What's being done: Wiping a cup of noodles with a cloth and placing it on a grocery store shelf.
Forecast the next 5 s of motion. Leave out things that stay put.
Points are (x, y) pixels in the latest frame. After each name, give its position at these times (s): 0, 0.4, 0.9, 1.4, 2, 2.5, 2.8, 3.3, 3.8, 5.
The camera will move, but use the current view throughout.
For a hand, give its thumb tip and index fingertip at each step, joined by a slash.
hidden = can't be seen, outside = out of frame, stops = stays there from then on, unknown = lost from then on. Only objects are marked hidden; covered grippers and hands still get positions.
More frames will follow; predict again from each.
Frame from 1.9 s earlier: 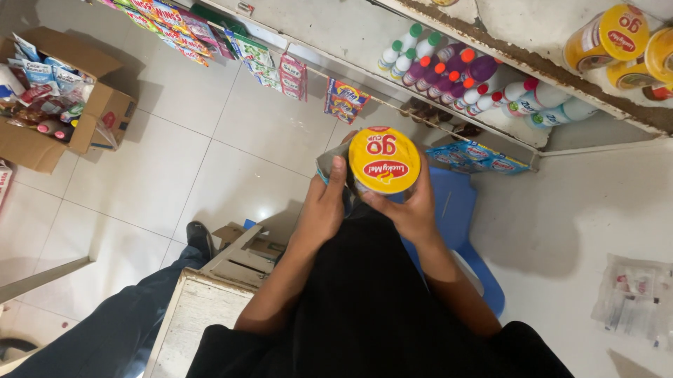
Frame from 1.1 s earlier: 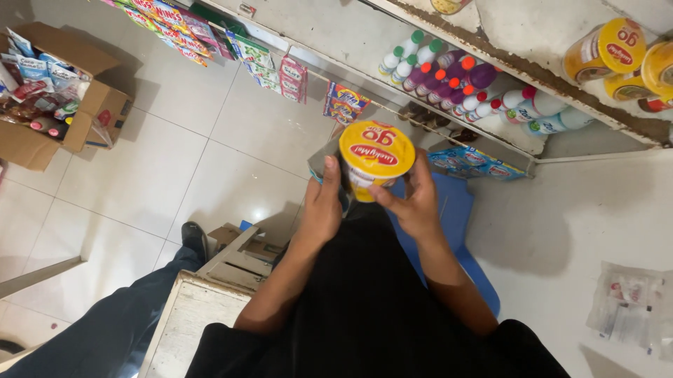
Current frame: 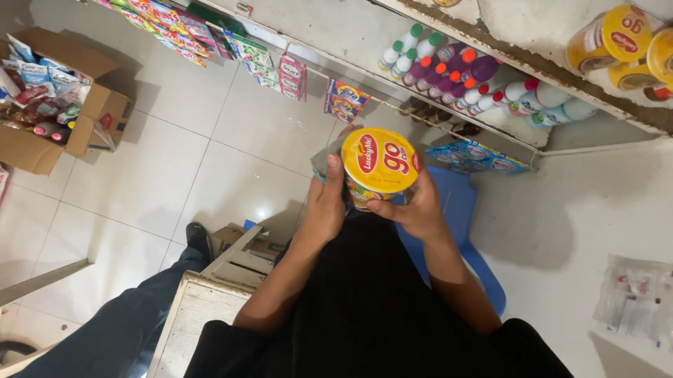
yellow noodle cup: (380, 168) (390, 157) (385, 162) (396, 155) (384, 163) (387, 162) (385, 167) (381, 172) (393, 152) (395, 155)
gray and blue cloth: (326, 163) (334, 162) (334, 163) (339, 164) (332, 166) (332, 166) (327, 164) (323, 164) (343, 161) (344, 162)
left hand: (341, 144)/(369, 135) (338, 160)/(356, 137) (345, 149)/(373, 143) (344, 157)/(361, 132) (346, 154)/(369, 143) (342, 157)/(359, 135) (336, 151)/(355, 133) (330, 154)/(354, 138) (348, 157)/(360, 129) (352, 145)/(382, 149)
right hand: (364, 213)/(390, 156) (373, 193)/(401, 149) (369, 205)/(398, 153) (373, 193)/(409, 149) (370, 203)/(397, 153) (374, 202)/(399, 153) (375, 206)/(398, 154) (370, 212)/(391, 160) (372, 191)/(406, 146) (373, 192)/(406, 149)

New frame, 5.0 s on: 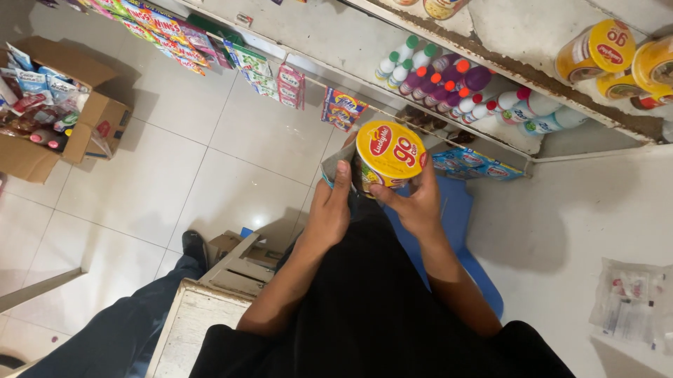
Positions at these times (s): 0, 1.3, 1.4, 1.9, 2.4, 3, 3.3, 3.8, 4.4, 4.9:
yellow noodle cup: (390, 158) (384, 165) (381, 165) (385, 154) (380, 162) (380, 158) (372, 168) (370, 164) (366, 168) (385, 154)
gray and blue cloth: (339, 165) (334, 166) (332, 164) (334, 163) (328, 163) (331, 164) (324, 163) (321, 164) (315, 168) (332, 168)
left hand: (346, 147)/(376, 151) (347, 148)/(377, 154) (345, 148)/(375, 149) (341, 159)/(352, 135) (342, 149)/(368, 146) (344, 148)/(367, 140) (337, 145)/(362, 134) (340, 145)/(356, 134) (324, 152)/(347, 136) (334, 164)/(346, 137)
right hand: (368, 195)/(401, 151) (367, 210)/(397, 156) (366, 211)/(395, 155) (366, 195)/(400, 146) (366, 203)/(395, 150) (363, 198)/(396, 149) (361, 211)/(386, 158) (357, 203)/(385, 154) (360, 210)/(391, 147) (364, 192)/(403, 143)

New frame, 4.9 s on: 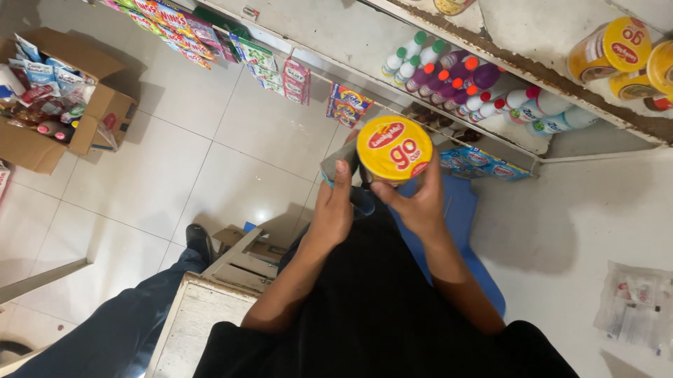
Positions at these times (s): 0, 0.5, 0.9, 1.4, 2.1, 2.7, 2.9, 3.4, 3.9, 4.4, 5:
yellow noodle cup: (393, 152) (382, 170) (404, 141) (428, 155) (441, 150) (373, 153) (363, 150) (375, 149) (404, 150) (416, 150) (432, 146)
gray and blue cloth: (340, 166) (333, 164) (354, 154) (400, 159) (407, 153) (322, 145) (308, 141) (325, 150) (358, 152) (373, 150) (391, 148)
left hand: (342, 162)/(354, 135) (344, 143)/(364, 134) (358, 140)/(374, 125) (415, 152)/(407, 115) (430, 153)/(419, 116) (338, 135)/(341, 97) (329, 146)/(346, 138) (346, 152)/(356, 144) (389, 148)/(389, 154) (411, 139)/(401, 155) (418, 141)/(416, 155)
right hand: (371, 190)/(412, 142) (369, 209)/(403, 144) (401, 190)/(441, 118) (428, 188)/(451, 133) (425, 192)/(463, 128) (353, 188)/(396, 130) (343, 186)/(386, 129) (359, 189)/(396, 128) (388, 188)/(426, 127) (401, 187)/(437, 129) (413, 180)/(455, 126)

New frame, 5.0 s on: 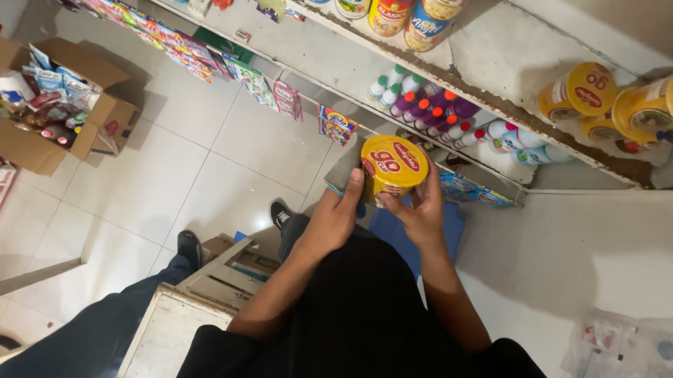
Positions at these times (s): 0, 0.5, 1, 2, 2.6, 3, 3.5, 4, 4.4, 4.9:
yellow noodle cup: (393, 169) (363, 170) (386, 160) (391, 162) (385, 174) (398, 171) (412, 160) (406, 171) (398, 173) (393, 173)
gray and blue cloth: (344, 171) (312, 174) (331, 166) (333, 165) (330, 166) (344, 166) (355, 165) (355, 158) (347, 162) (340, 164)
left hand: (364, 167)/(373, 178) (333, 151)/(343, 160) (347, 152)/(356, 158) (349, 147)/(356, 156) (352, 152)/(360, 149) (359, 161)/(364, 156) (366, 163)/(374, 155) (370, 147)/(367, 155) (368, 142)/(366, 147) (354, 159)/(359, 160)
right hand: (373, 201)/(417, 151) (355, 205)/(386, 144) (364, 197)/(397, 154) (363, 196)/(396, 164) (381, 208)/(402, 162) (393, 196)/(413, 160) (396, 186)/(426, 154) (387, 205)/(421, 164) (380, 208)/(416, 160) (374, 205)/(411, 158)

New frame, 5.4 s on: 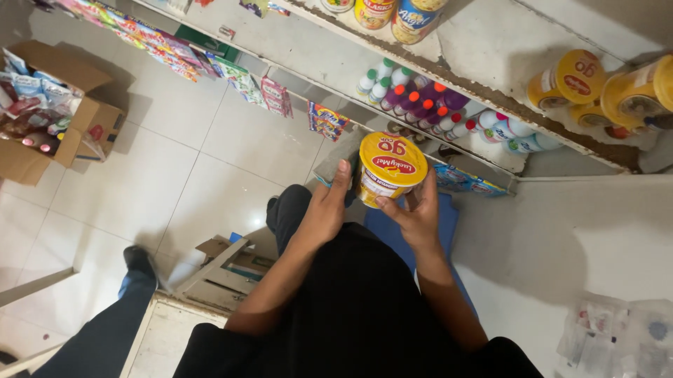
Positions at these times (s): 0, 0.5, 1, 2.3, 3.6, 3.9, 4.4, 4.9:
left hand: (351, 156)/(358, 156) (354, 148)/(362, 151) (349, 147)/(359, 153) (356, 155)/(359, 162) (357, 151)/(364, 150) (345, 174)/(367, 182) (353, 151)/(358, 157) (352, 155)/(363, 154)
right hand: (371, 204)/(404, 165) (371, 204)/(411, 157) (363, 207)/(399, 157) (371, 215)/(408, 160) (378, 206)/(401, 161) (377, 222)/(389, 182) (376, 207)/(407, 162) (378, 208)/(423, 155)

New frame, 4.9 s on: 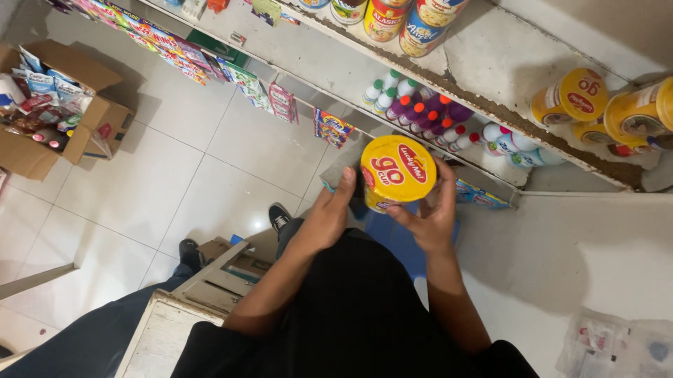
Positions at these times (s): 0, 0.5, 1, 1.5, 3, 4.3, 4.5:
left hand: (357, 157)/(367, 158) (362, 166)/(373, 163) (357, 155)/(368, 169) (349, 168)/(356, 198) (345, 143)/(352, 172) (352, 165)/(365, 166) (350, 164)/(363, 161)
right hand: (381, 212)/(428, 161) (388, 208)/(413, 169) (381, 210)/(406, 174) (388, 195)/(419, 160) (363, 208)/(398, 168) (370, 209)/(396, 173) (368, 207)/(394, 172)

